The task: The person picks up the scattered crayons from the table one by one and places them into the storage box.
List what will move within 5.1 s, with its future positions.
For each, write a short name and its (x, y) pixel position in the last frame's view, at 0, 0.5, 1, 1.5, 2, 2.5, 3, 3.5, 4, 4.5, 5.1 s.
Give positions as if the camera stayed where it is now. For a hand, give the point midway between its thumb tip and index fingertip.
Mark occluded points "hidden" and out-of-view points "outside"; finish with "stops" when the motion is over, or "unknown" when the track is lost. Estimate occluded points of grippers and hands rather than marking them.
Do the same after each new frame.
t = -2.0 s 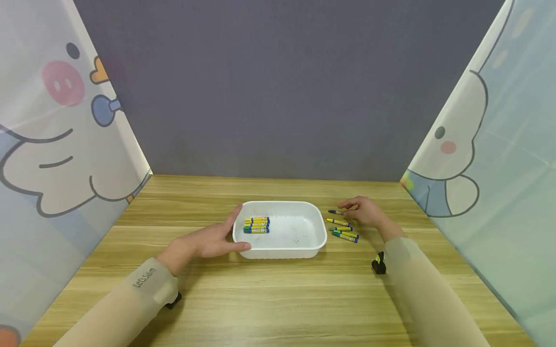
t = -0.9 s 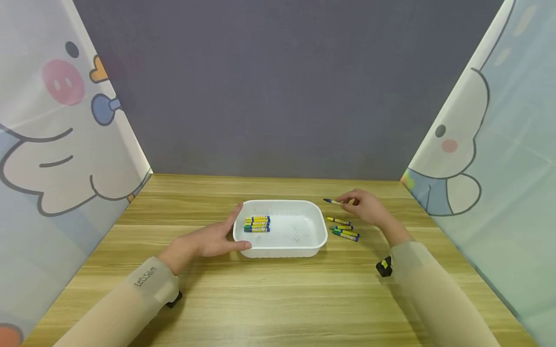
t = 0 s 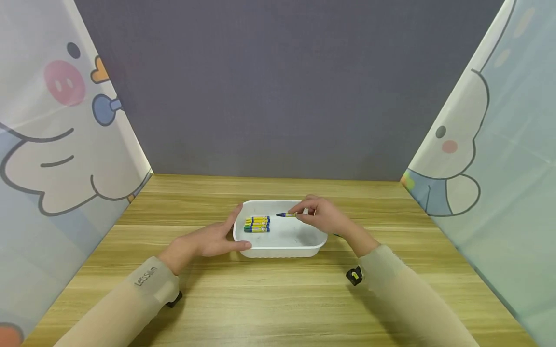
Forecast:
dark blue crayon: (288, 215) (259, 221) (258, 233) stops
yellow crayon: (338, 221) (338, 221) (338, 221) (338, 221) (338, 221) (338, 221) (341, 219) (344, 212) (317, 207) (281, 214) (257, 232)
right hand: (293, 218) (262, 225) (258, 236) (256, 237) (276, 216) (338, 216) (343, 222) (347, 216) (321, 211) (282, 218) (256, 234)

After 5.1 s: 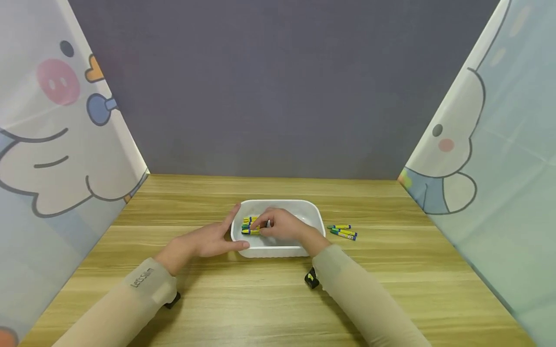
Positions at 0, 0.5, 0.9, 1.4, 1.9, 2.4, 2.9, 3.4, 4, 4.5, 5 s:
gray crayon: (339, 227) (339, 227) (339, 227) (339, 227) (339, 227) (340, 225) (344, 223) (343, 221) (313, 206) (270, 218) (254, 230)
right hand: (254, 234) (253, 241) (252, 240) (281, 216) (337, 222) (345, 229) (350, 226) (349, 223) (318, 209) (273, 222) (255, 237)

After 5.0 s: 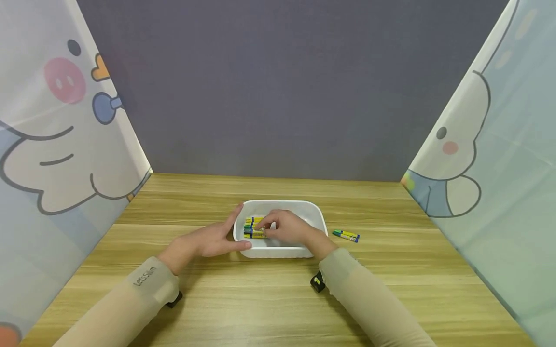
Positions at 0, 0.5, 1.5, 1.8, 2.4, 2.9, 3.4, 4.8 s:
light green crayon: (348, 233) (348, 233) (348, 233) (349, 233) (349, 233) (348, 230) (343, 216) (283, 221)
right hand: (258, 237) (257, 244) (266, 232) (306, 222) (351, 235) (353, 236) (347, 220) (284, 223)

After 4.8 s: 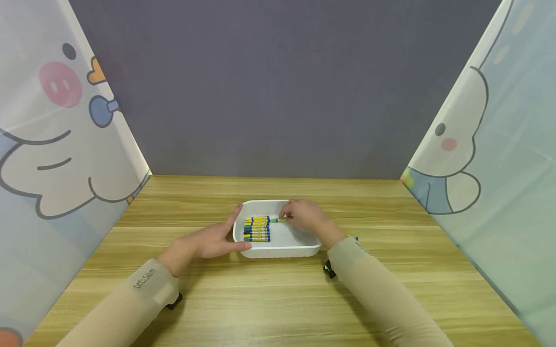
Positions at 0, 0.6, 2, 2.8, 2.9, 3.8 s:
dark green crayon: hidden hidden (345, 235) (334, 207) (327, 205) (283, 223)
right hand: (283, 223) (283, 223) (351, 243) (341, 212) (334, 210) (287, 224)

